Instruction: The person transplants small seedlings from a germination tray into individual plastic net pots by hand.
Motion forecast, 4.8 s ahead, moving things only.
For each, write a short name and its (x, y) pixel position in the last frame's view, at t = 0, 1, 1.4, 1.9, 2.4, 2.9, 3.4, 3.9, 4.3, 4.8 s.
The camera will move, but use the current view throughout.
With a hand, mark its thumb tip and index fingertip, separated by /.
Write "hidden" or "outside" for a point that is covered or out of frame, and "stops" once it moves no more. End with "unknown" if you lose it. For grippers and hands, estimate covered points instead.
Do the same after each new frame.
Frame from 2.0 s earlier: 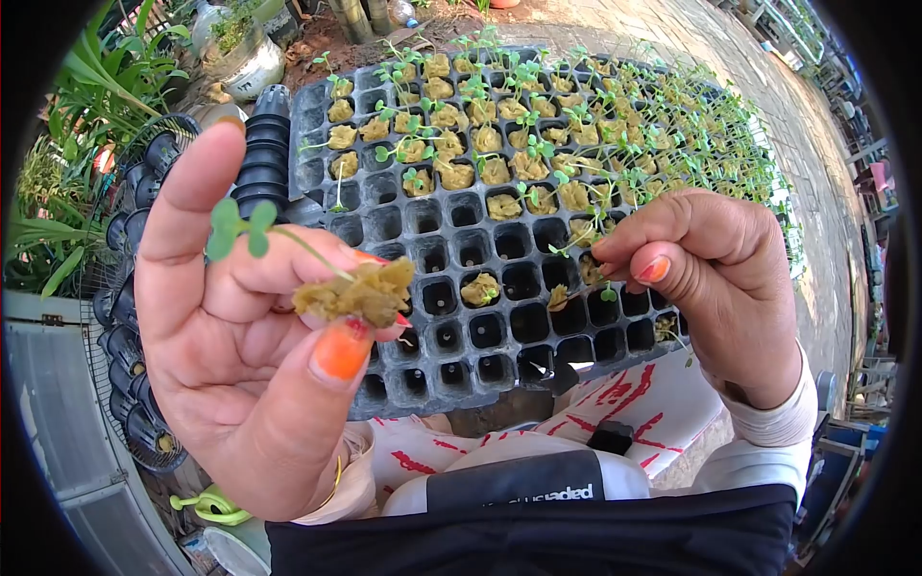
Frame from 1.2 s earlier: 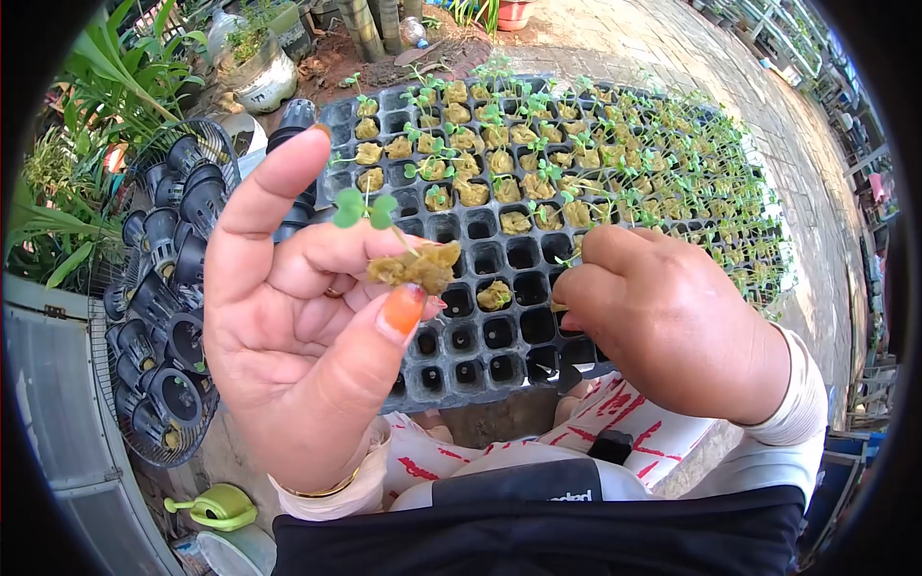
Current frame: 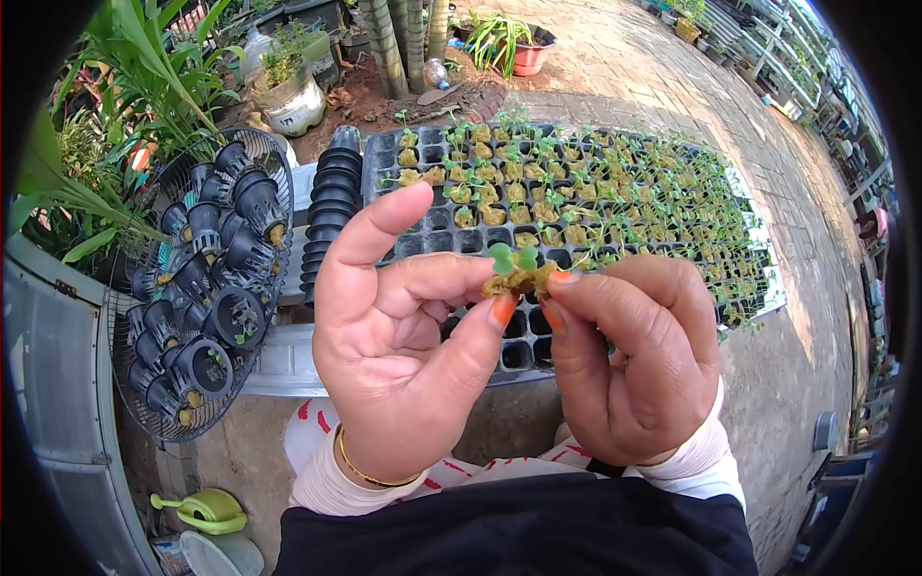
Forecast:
seedling in rockwool plug: (519, 279) (520, 277) (514, 277) (539, 294) (535, 295) (539, 290) (544, 311) (546, 340) (565, 346) (600, 328)
thin wooden stick: hidden hidden hidden hidden hidden hidden hidden (641, 321) (648, 308) (683, 314)
left hand: (500, 310)/(400, 188) (509, 319)/(394, 196) (506, 318)/(399, 193) (520, 326)/(435, 196) (516, 322)/(415, 202) (524, 327)/(440, 207) (542, 354)/(454, 221) (564, 385)/(525, 303) (563, 354)/(534, 313) (592, 356)/(587, 311)
right hand: (559, 307)/(565, 283) (551, 295)/(558, 274) (569, 294)/(576, 266) (580, 290)/(573, 266) (559, 321)/(569, 290) (561, 317)/(564, 286) (574, 329)/(572, 298) (578, 350)/(566, 310) (595, 368)/(574, 318) (627, 340)/(614, 303)

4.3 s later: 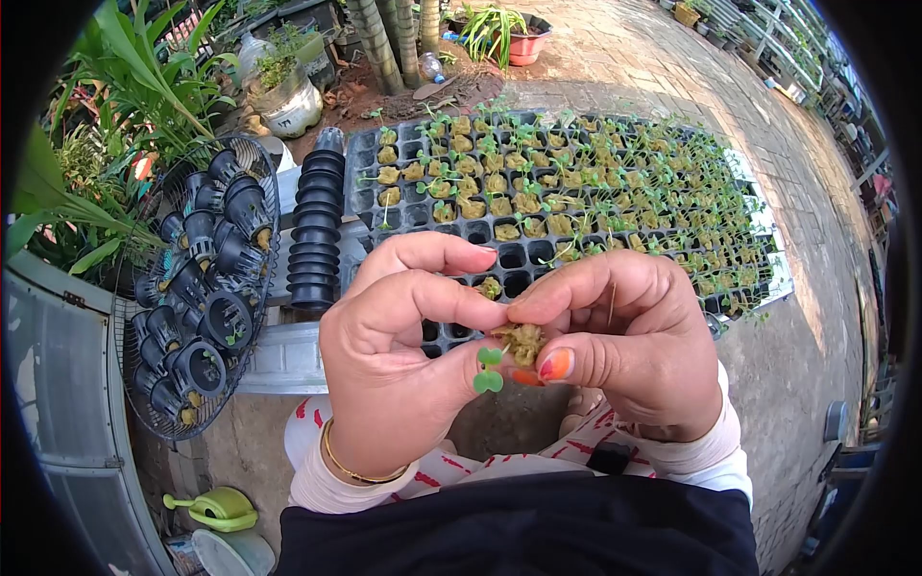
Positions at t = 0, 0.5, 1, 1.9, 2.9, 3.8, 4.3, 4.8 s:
seedling in rockwool plug: (521, 343) (560, 324) (586, 359) (608, 293) (622, 302) (616, 295) (604, 314) (646, 297)
black plastic net pot: (311, 295) (311, 295) (311, 295) (310, 298) (307, 302) (318, 305) (320, 375) (479, 294)
thin wooden stick: (611, 302) (656, 308) hidden hidden hidden hidden hidden hidden
left hand: (524, 351)/(491, 308) (554, 354)/(546, 305) (571, 378)/(565, 332) (323, 299)/(295, 295) (321, 318)/(299, 292) (294, 318)/(294, 285) (293, 375)/(264, 326) (426, 314)/(434, 235)
right hand: (549, 368)/(528, 314) (589, 338)/(573, 297) (592, 384)/(598, 335) (615, 319)/(627, 283) (630, 331)/(644, 290) (629, 319)/(638, 282) (612, 333)/(622, 299) (652, 316)/(668, 281)

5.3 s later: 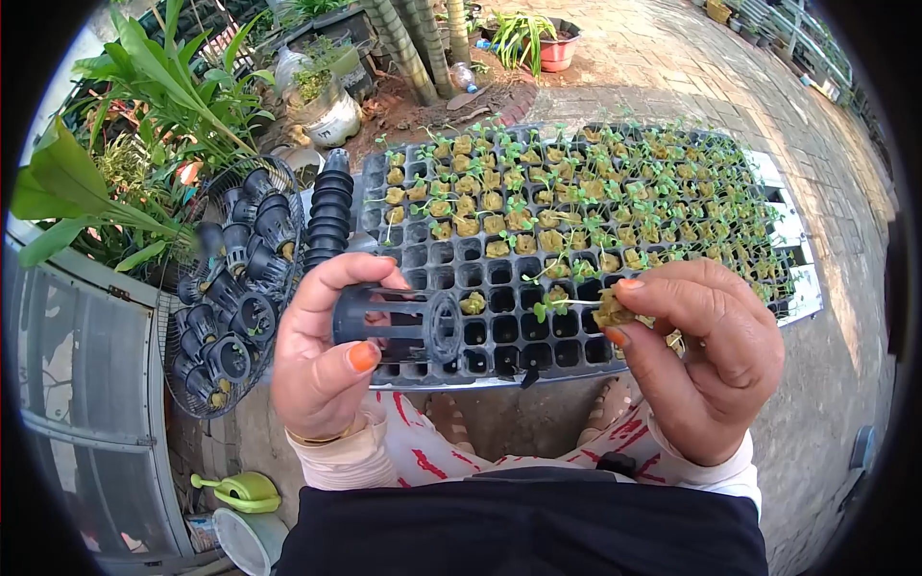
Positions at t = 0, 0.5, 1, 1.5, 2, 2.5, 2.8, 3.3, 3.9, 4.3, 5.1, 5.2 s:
seedling in rockwool plug: (612, 308) (595, 286) (593, 279) (637, 244) (637, 243) (648, 254) (653, 255) (648, 253) (607, 301) (560, 321) (540, 330) (535, 332)
black plastic net pot: (395, 325) (320, 348) (326, 354) stops
black plastic net pot: (337, 163) (337, 163) (337, 163) (341, 156) (344, 151) (347, 147) (345, 144) (339, 120) (410, 286) (448, 307) (475, 321) (484, 323)
left hand: (363, 360)/(370, 256) (343, 380)/(302, 342) (259, 283)/(238, 250) (351, 154)/(325, 155) (349, 155)/(329, 161) (356, 148)/(326, 149) (358, 144)/(331, 150) (355, 118)/(333, 115) (443, 328)/(403, 247) (467, 344)/(450, 276) (476, 352)/(488, 295) (482, 354)/(501, 299)
right hand: (627, 326)/(631, 294) (614, 313)/(606, 276) (609, 303)/(606, 263) (657, 271)/(655, 228) (659, 268)/(666, 222) (666, 275)/(670, 237) (669, 281)/(675, 241) (661, 278)/(667, 235) (629, 315)/(626, 291) (587, 330)/(584, 313) (569, 337)/(561, 320) (566, 341)/(558, 325)

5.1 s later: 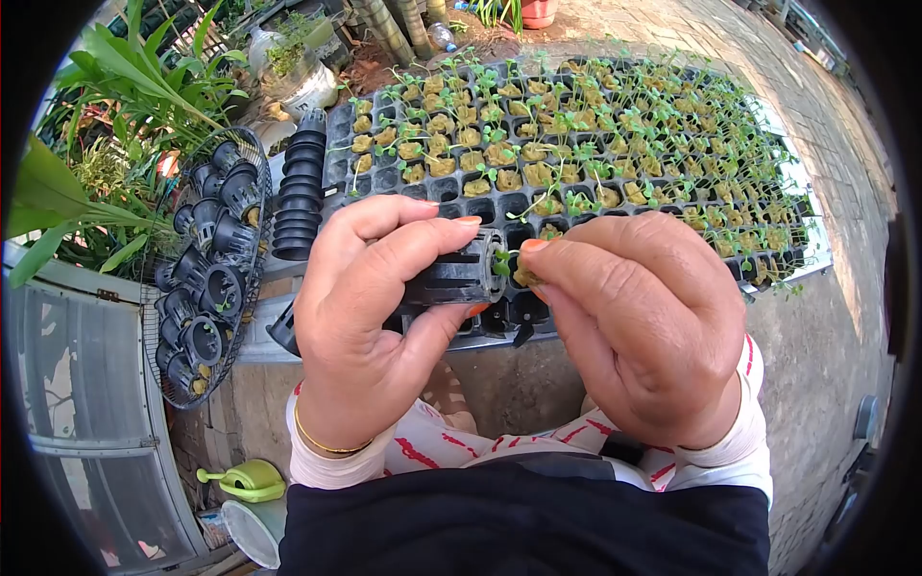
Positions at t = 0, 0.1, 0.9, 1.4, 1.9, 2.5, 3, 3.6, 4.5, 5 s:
seedling in rockwool plug: (527, 268) (520, 271) (556, 256) (534, 300) (540, 286) (522, 290) (523, 290) (526, 294) (509, 307) (498, 315)
black plastic net pot: (449, 268) (461, 271) (441, 278) (431, 272) (450, 287) (459, 291) (467, 295) (475, 300) (455, 295) (515, 341)
left hand: (452, 305)/(456, 227) (460, 308)/(474, 232) (474, 322)/(449, 229) (469, 319)/(430, 220) (467, 323)/(462, 237) unknown
right hand: (565, 277)/(552, 251) (562, 283)/(549, 258) (591, 270)/(592, 245) (570, 309)/(562, 290) (576, 299)/(564, 275) (554, 301)/(538, 272) (553, 295)/(536, 275) (550, 299)/(543, 298) (517, 367)/(506, 241) (532, 365)/(529, 286)

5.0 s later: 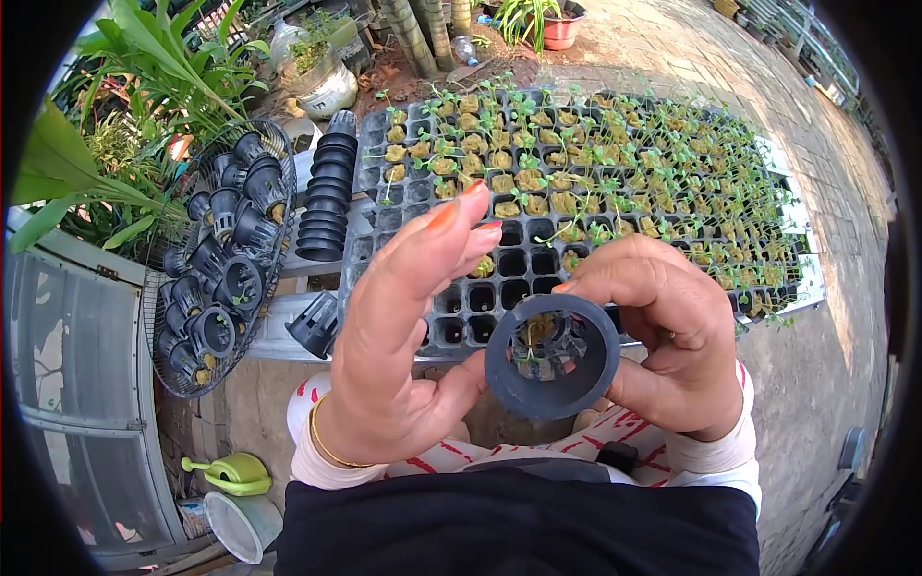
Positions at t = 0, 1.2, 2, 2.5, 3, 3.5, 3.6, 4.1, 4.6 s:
seedling in rockwool plug: (539, 330) (543, 304) (538, 306) (535, 301) (534, 305) (528, 314) (527, 317) (533, 307) (529, 308)
black plastic net pot: (552, 353) (567, 299) (580, 279) (580, 279) (576, 285) (572, 290) (572, 291) (589, 277) (588, 275)
left hand: (529, 364)/(433, 186) (533, 350)/(521, 240) (498, 311)/(537, 282) (502, 302)/(538, 293) (494, 302)/(542, 293) (501, 310)/(538, 304) (494, 319)/(529, 309) (501, 328)/(518, 287) (518, 343)/(512, 290)
right hand: (563, 375)/(569, 306) (556, 349)/(588, 223) (594, 342)/(590, 196) (591, 334)/(590, 196) unknown

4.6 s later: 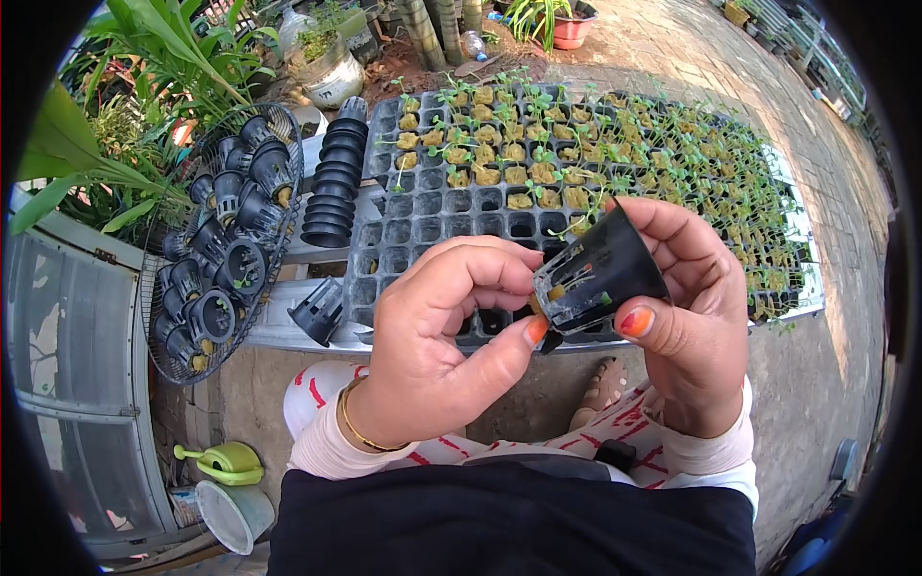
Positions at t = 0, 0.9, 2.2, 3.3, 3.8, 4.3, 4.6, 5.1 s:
seedling in rockwool plug: (546, 298) (552, 277) (203, 239) hidden hidden hidden hidden hidden
black plastic net pot: (607, 266) (606, 261) (196, 202) (202, 248) hidden hidden hidden hidden
left hand: (533, 334)/(529, 279) (533, 311)/(518, 276) (81, 321)/(91, 274) (65, 360)/(86, 311) unknown

